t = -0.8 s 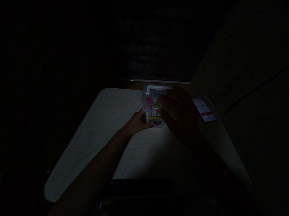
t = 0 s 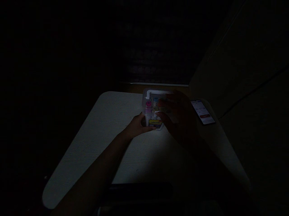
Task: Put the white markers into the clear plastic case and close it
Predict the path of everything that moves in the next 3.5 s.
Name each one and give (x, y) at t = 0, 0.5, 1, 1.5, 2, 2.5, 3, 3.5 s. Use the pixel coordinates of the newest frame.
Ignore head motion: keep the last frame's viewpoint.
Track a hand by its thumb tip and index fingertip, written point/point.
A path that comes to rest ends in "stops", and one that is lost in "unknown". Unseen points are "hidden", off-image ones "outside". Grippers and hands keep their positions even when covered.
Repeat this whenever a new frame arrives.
right hand: (158, 114)/(159, 103) (160, 113)/(159, 101) (161, 114)/(163, 96) (162, 112)/(160, 108) (161, 111)/(159, 107) (162, 112)/(160, 112) (158, 120)/(161, 116) (165, 114)/(159, 108)

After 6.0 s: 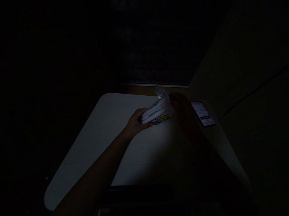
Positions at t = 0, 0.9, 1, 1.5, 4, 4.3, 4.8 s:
clear plastic marker case: (157, 111) (152, 111) (152, 111) (154, 112) (143, 113) (140, 112) (137, 112)
left hand: (152, 126)/(149, 110) (145, 119)/(138, 103) (145, 119)/(138, 103) (138, 110)/(138, 102) (121, 106)/(125, 106) (119, 107)/(123, 105) (117, 106)/(121, 105)
right hand: (175, 102)/(169, 94) (173, 106)/(168, 105) (172, 106)/(169, 106) (175, 105)/(169, 106) (168, 110)/(167, 110) (168, 111)/(167, 112) (170, 111)/(169, 112)

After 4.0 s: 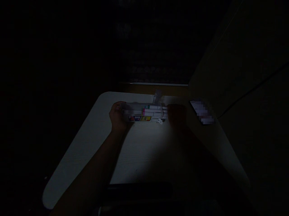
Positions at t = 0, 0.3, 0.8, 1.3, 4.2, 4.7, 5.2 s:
clear plastic marker case: (142, 112) (139, 111) (136, 111) (136, 111) hidden (112, 104) (114, 103)
white marker with golden yellow caps: hidden hidden hidden hidden (163, 140) (163, 140) (158, 148)
right hand: (168, 108)/(166, 109) (167, 110)/(167, 111) (170, 110)/(169, 111) (168, 109)/(167, 108) (165, 114)/(162, 111) (164, 116)/(159, 112) (153, 144)/(152, 128)

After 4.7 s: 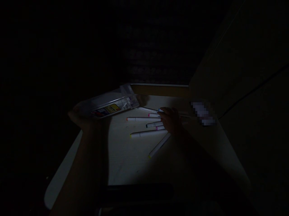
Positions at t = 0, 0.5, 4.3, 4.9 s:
white marker with yellow caps: (148, 133) (144, 133) (138, 124) hidden
white marker with golden yellow caps: (160, 145) (154, 151) (152, 134) hidden
white marker with orange caps: (143, 119) (143, 119) (136, 115) hidden
left hand: (68, 112)/(83, 103) (70, 112)/(86, 102) (84, 102)/(95, 98) unknown
right hand: (162, 117)/(157, 113) (150, 147)/(149, 130) (136, 126)/(138, 109) (122, 136)/(124, 121)

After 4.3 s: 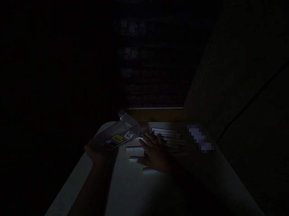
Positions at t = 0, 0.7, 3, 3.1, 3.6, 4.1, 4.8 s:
clear plastic marker case: (116, 136) hidden (121, 138) (125, 137) (131, 135) (121, 141) (120, 141)
white marker with yellow caps: (141, 160) hidden (156, 180) stops
white marker with golden yellow caps: (154, 171) hidden (165, 189) stops
white marker with orange caps: (138, 149) hidden (149, 164) stops
right hand: (139, 161)/(140, 141) (124, 173)/(126, 155) (127, 150)/(134, 124) (131, 143)/(136, 126) (131, 145)/(132, 142) (128, 156)/(128, 157) (130, 157)/(121, 149)

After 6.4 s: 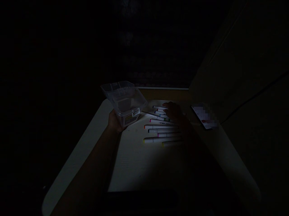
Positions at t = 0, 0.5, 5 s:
clear plastic marker case: (127, 107) (127, 107) (135, 108)
white marker with blue caps: (163, 108) (163, 109) (146, 114)
white marker with dark red caps: (164, 111) (164, 111) (175, 90)
right hand: (164, 110)/(163, 106) (164, 111)/(163, 108) (172, 93)/(176, 82)

